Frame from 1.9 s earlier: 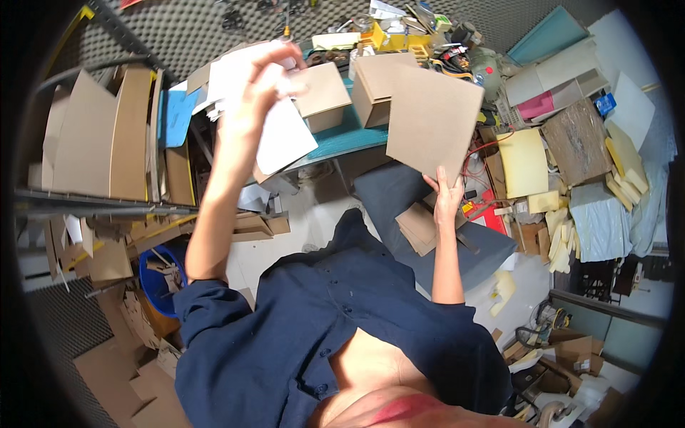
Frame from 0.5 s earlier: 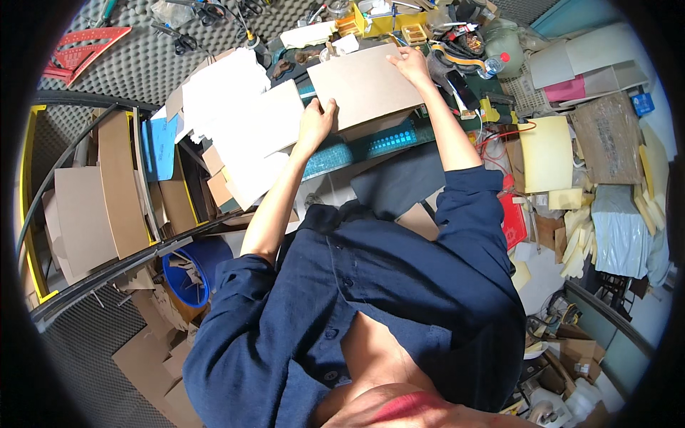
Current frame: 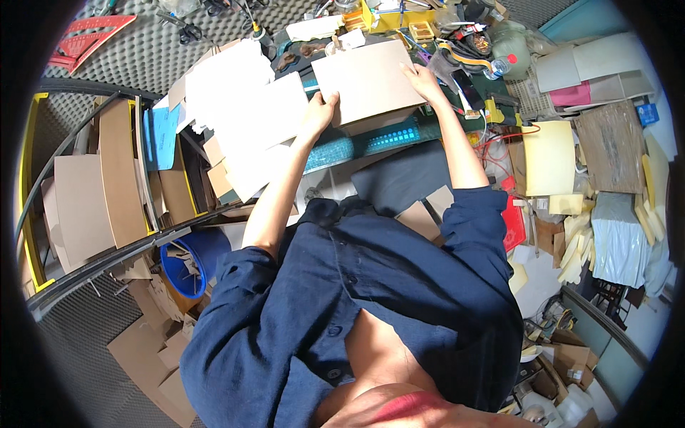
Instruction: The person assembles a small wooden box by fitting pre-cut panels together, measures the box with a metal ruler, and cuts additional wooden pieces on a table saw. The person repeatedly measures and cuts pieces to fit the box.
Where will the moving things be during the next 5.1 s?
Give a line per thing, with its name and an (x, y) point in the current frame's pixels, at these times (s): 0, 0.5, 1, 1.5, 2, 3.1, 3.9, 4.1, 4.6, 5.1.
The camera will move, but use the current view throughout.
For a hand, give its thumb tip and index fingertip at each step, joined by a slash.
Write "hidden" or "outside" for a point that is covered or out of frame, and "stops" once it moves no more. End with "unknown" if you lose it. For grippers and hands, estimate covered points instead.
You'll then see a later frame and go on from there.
large flat wooden lid panel: (367, 81) (368, 77) (366, 79) (369, 78) (371, 78) (375, 77) (372, 69) (387, 72) (466, 156) (388, 142)
large open wooden box: (379, 120) (379, 120) (379, 120) (379, 120) (379, 120) (379, 120) (379, 120) (379, 120) (375, 92) (369, 83)
left hand: (336, 91)/(329, 95) (338, 85)/(329, 91) (336, 90)/(324, 90) (338, 90)/(329, 91) (341, 90)/(332, 91) (350, 81)/(331, 84) (346, 70)/(337, 72) (358, 65)/(348, 66) (377, 121)/(377, 95) (364, 97)/(361, 79)
right hand: (398, 65)/(405, 69) (401, 61)/(406, 68) (400, 63)/(408, 58) (402, 63)/(406, 60) (405, 62)/(408, 68) (406, 66)/(406, 68) (407, 60)/(407, 62) (421, 65)/(417, 67) (490, 172)/(485, 167) (411, 141)/(407, 141)

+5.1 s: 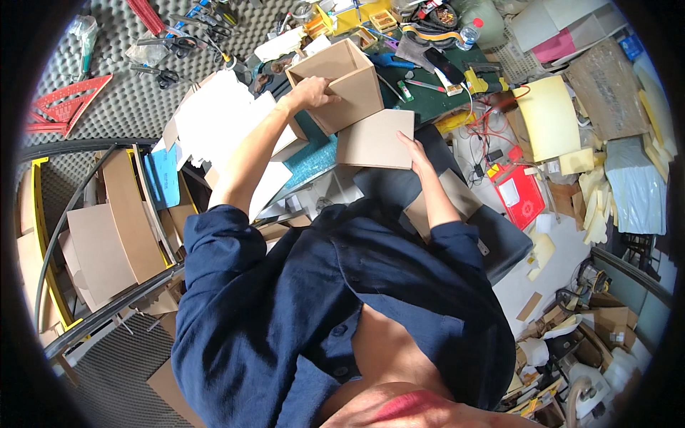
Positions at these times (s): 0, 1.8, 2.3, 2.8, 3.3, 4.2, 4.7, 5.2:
large open wooden box: (337, 86) (345, 96) (345, 96) (345, 96) (345, 96) (351, 101) (343, 102) (340, 104)
small square wooden lid: (272, 127) (273, 125) (287, 170) (253, 188) (253, 178) (245, 165) hidden hidden
metal ruler: (478, 243) (478, 243) (478, 243) (478, 243) (478, 243) (478, 243) (478, 243) (460, 222)
left hand: (339, 100)/(333, 84) (264, 127)/(264, 134) (286, 192)/(278, 169) (248, 191)/(245, 184) (251, 177)/(235, 173) (310, 102)/(308, 98) (309, 123)/(304, 111) (315, 93)/(309, 79)
right hand: (398, 132)/(396, 134) (306, 144)/(305, 151) (313, 146)/(305, 156) (332, 166)/(331, 177) (315, 151)/(322, 155) (363, 114)/(393, 103) (371, 106)/(385, 97) (467, 239)/(474, 235)

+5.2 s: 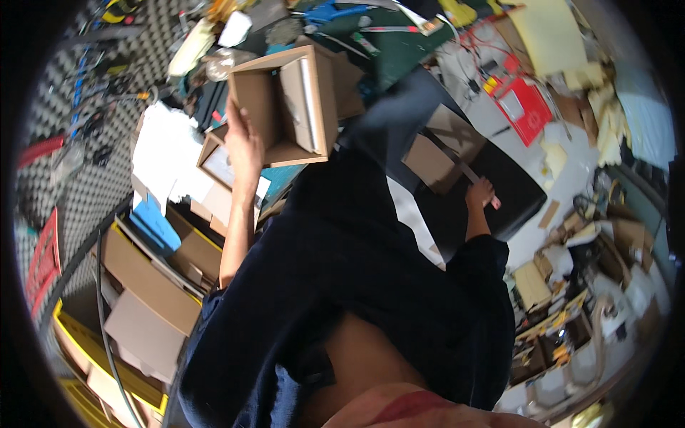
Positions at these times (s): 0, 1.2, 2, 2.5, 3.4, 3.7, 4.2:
metal ruler: (464, 168) (300, 69) (325, 75) stops
left hand: (246, 110)/(231, 94) (254, 94)/(245, 87) (247, 105)/(238, 94) stops
right hand: (474, 182)/(482, 176) (430, 62)/(436, 52) (381, 78)/(379, 52) stops

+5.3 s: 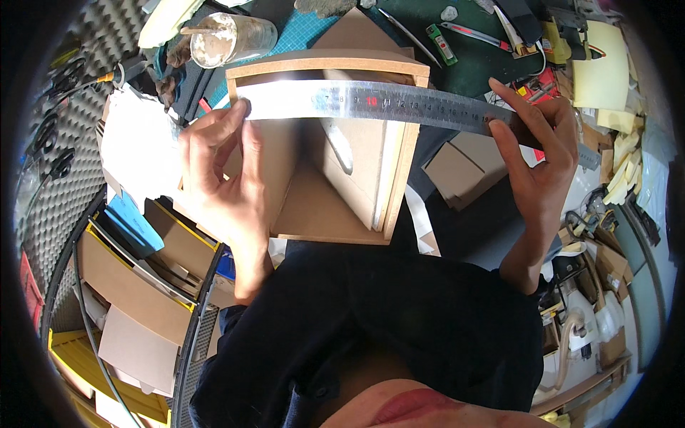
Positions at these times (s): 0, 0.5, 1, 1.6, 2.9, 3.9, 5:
large open wooden box: (327, 149) (327, 147) (326, 146) (325, 144) (361, 162) (342, 155) (333, 157)
metal ruler: (412, 105) (412, 99) (410, 104) (411, 107) (427, 132) (416, 130) (416, 130)
left hand: (250, 122)/(237, 117) (248, 116)/(233, 105) (250, 121)/(236, 108) (248, 122)/(235, 113) (283, 124)/(261, 123) (289, 93)/(282, 61) (273, 170)/(256, 161)
right hand: (488, 126)/(499, 88) (490, 121)/(499, 82) (490, 125)/(499, 85) (489, 128)/(499, 87) (487, 204)/(493, 191) (504, 133)/(524, 139) (481, 119)/(500, 112)

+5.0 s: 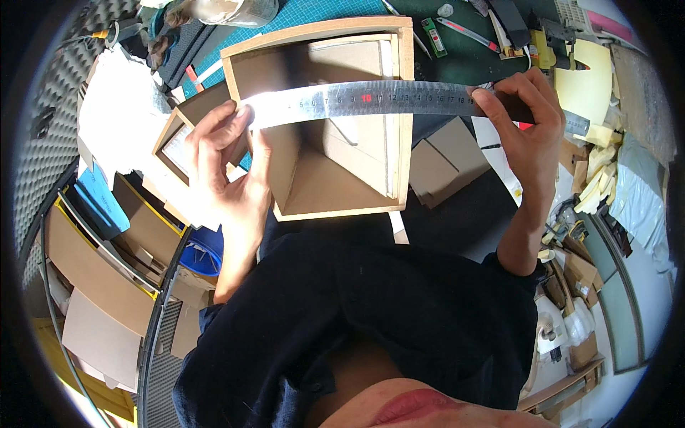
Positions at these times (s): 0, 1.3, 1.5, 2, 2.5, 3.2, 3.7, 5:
large open wooden box: (324, 120) (364, 107) (364, 107) (366, 109) (348, 116) (335, 113) stops
metal ruler: (412, 97) (405, 113) (403, 117) (403, 119) (410, 130) (415, 140) (414, 141) (416, 133)
left hand: (259, 129)/(244, 116) (284, 72)/(274, 54) (281, 77)/(278, 52) (279, 76)/(280, 57) (270, 73)/(268, 51) (256, 66)/(248, 51) (256, 66)/(245, 52) (267, 59)/(246, 43)
right hand: (472, 98)/(490, 94) (478, 163)/(489, 168) (478, 158)/(490, 165) (472, 166)/(486, 173) (463, 167)/(477, 169) (457, 173)/(467, 168) (456, 172)/(466, 168) (467, 165)/(472, 162)

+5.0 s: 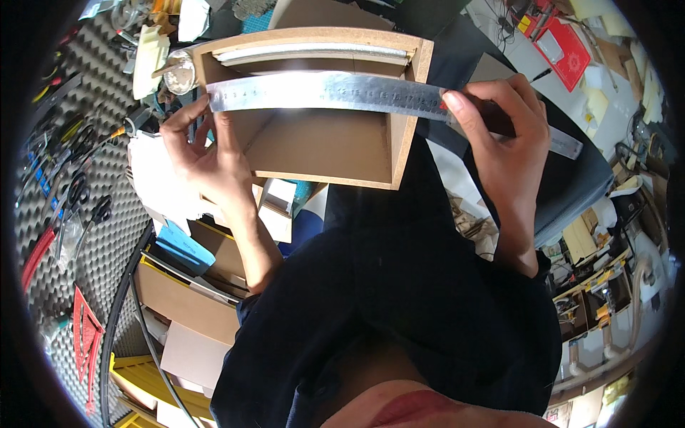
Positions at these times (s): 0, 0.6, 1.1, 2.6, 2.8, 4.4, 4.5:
large open wooden box: (316, 109) (299, 88) (328, 83) hidden hidden hidden hidden
metal ruler: (375, 93) outside hidden hidden hidden hidden hidden
left hand: (221, 104)/(199, 103) (216, 83)/(197, 73) (208, 104)/(187, 82) (559, 249)/(560, 246) (560, 249)/(561, 248) unknown
right hand: (459, 100)/(468, 94) outside (488, 171)/(496, 166) (509, 264)/(506, 263) (510, 259)/(507, 258) (539, 226)/(534, 223) (528, 218)/(520, 216)

